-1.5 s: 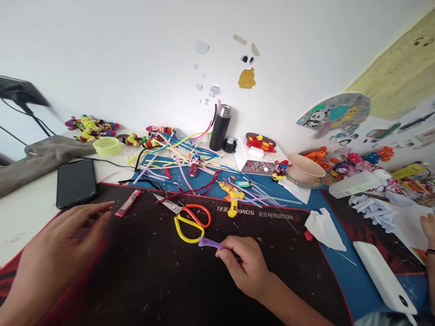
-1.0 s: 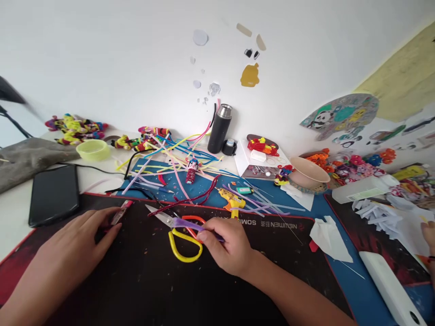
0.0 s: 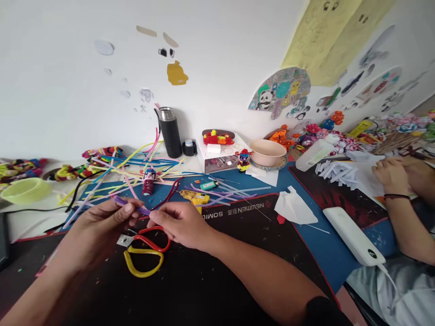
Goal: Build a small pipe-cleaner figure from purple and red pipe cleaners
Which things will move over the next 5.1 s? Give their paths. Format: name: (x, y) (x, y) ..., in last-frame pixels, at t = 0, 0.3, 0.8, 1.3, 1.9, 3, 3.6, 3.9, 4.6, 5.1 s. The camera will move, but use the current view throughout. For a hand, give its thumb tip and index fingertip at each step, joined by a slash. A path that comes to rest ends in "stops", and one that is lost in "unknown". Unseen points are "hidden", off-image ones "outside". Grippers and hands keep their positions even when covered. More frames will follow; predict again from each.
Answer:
purple pipe cleaner: (138, 208) (142, 206) (139, 206) (138, 208) (144, 200) (132, 206) (142, 201) (156, 207) (157, 213) (155, 220)
left hand: (137, 210)/(135, 207) (137, 202)/(133, 201) (136, 208)/(139, 201) (146, 209)/(147, 202) (137, 199)/(134, 198) (129, 209)/(134, 204) (133, 203)/(133, 203) (146, 211)/(150, 205) (157, 212)/(162, 210) (147, 213)/(148, 217)
right hand: (143, 216)/(148, 229) (148, 211)/(154, 214) (160, 204)/(164, 218) (158, 205)/(164, 218) (161, 202)/(166, 203) (163, 204)/(160, 214) (163, 202)/(160, 208) (161, 205)/(166, 215) (162, 203)/(164, 212) (156, 212)/(162, 218)

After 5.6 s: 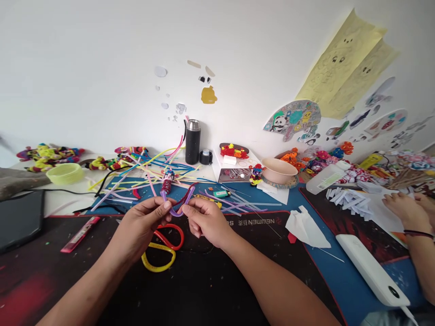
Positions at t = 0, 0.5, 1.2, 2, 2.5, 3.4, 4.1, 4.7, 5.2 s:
purple pipe cleaner: (176, 214) (175, 215) (173, 217) (172, 217) (174, 213) (176, 206) (185, 207) (188, 204) (190, 201)
left hand: (174, 205)/(170, 209) (174, 204)/(169, 210) (180, 207)/(174, 214) (179, 212)/(173, 211) (176, 207)/(167, 207) (173, 205)/(168, 207) (184, 215)/(178, 216) (183, 210)/(173, 213) (181, 210)/(173, 220)
right hand: (180, 205)/(182, 214) (180, 206)/(183, 215) (172, 220)/(174, 229) (167, 222)/(175, 230) (176, 208)/(182, 218) (182, 203)/(186, 206) (188, 197)/(196, 202) (190, 197)/(196, 204) (193, 196)/(197, 203)

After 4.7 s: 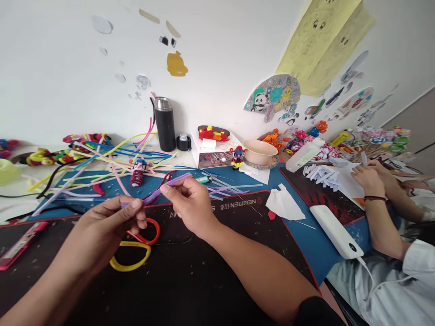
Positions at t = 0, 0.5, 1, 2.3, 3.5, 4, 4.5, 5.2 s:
purple pipe cleaner: (154, 196) (157, 192) (121, 186) (151, 196) (156, 197) (160, 197) (160, 196) (147, 195)
left hand: (143, 203)/(138, 208) (144, 203)/(140, 215) (121, 190)/(118, 205) (133, 198)/(135, 193) (138, 201)/(136, 205) (152, 212)/(162, 210) (151, 212)/(153, 204) (128, 198)/(133, 193)
right hand: (154, 187)/(165, 194) (158, 185)/(167, 193) (159, 183)/(163, 190) (165, 177)/(162, 187) (156, 184)/(163, 202) (154, 186)/(153, 197) (162, 180)/(156, 193) (161, 181)/(149, 189)

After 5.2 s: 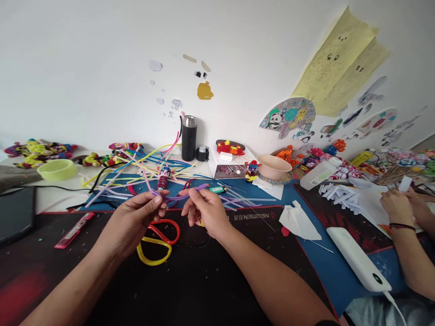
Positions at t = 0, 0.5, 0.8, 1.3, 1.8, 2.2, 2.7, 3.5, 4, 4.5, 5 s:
purple pipe cleaner: (177, 198) (176, 201) (177, 201) (174, 208) (171, 217) (158, 197) (174, 223) (176, 212) (179, 204) (171, 188) (170, 188)
left hand: (165, 199)/(165, 195) (163, 199)/(161, 198) (164, 198)/(162, 197) (165, 198)/(162, 199) (172, 207)/(169, 205) (156, 195)/(149, 194) (174, 212)/(167, 217) (176, 210)/(174, 206) (180, 213)/(177, 207) (144, 186)/(139, 187) (139, 186)/(133, 186)
right hand: (189, 187)/(176, 194) (188, 188)/(176, 198) (186, 189)/(182, 201) (178, 198)/(180, 212) (168, 212)/(177, 225) (188, 187)/(186, 198) (179, 199)/(179, 205) (170, 219)/(174, 223) (174, 207)/(178, 212) (201, 182)/(200, 187) (200, 182)/(199, 186)

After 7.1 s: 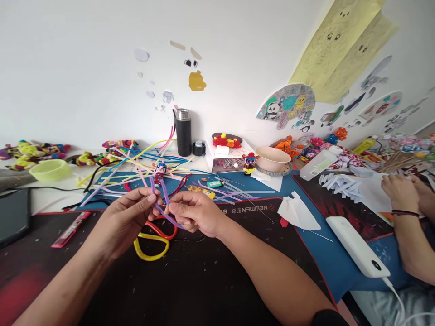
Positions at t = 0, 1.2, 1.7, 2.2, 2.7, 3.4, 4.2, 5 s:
purple pipe cleaner: (165, 210) (162, 213) (152, 214) (168, 229) (171, 230) (177, 230) (152, 198) (147, 196)
left hand: (158, 198)/(158, 196) (163, 203)/(161, 207) (155, 198)/(152, 202) (177, 214)/(173, 213) (175, 209)/(175, 218) (177, 215)/(178, 214) (147, 190)/(144, 191) (140, 190)/(135, 192)
right hand: (167, 206)/(169, 212) (157, 215)/(164, 217) (177, 188)/(177, 196) (168, 198)/(170, 201) (170, 196)/(172, 200) (164, 204)/(171, 206) (173, 192)/(174, 202) (174, 191)/(176, 203)

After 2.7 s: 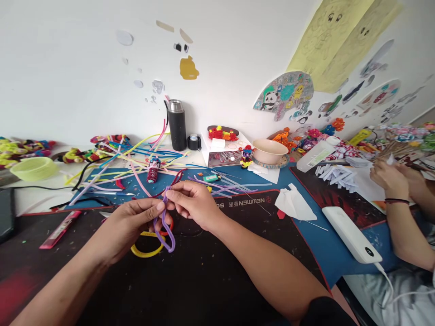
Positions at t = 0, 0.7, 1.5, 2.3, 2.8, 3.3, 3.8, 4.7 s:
purple pipe cleaner: (164, 226) (171, 226) (143, 195) (137, 192) (135, 192) (134, 193) (133, 192) (141, 193)
left hand: (168, 205)/(169, 214) (171, 211)/(172, 210) (136, 186)/(135, 187) (128, 186)/(124, 189) (128, 187)/(122, 190) (127, 184)/(123, 188) (128, 180)/(122, 185) (130, 183)/(132, 185)
right hand: (162, 192)/(165, 196) (156, 201)/(165, 202) (165, 188)/(167, 198) (167, 187)/(170, 198) (167, 185)/(174, 196) (166, 186)/(169, 201) (162, 191)/(166, 205) (165, 187)/(174, 205)

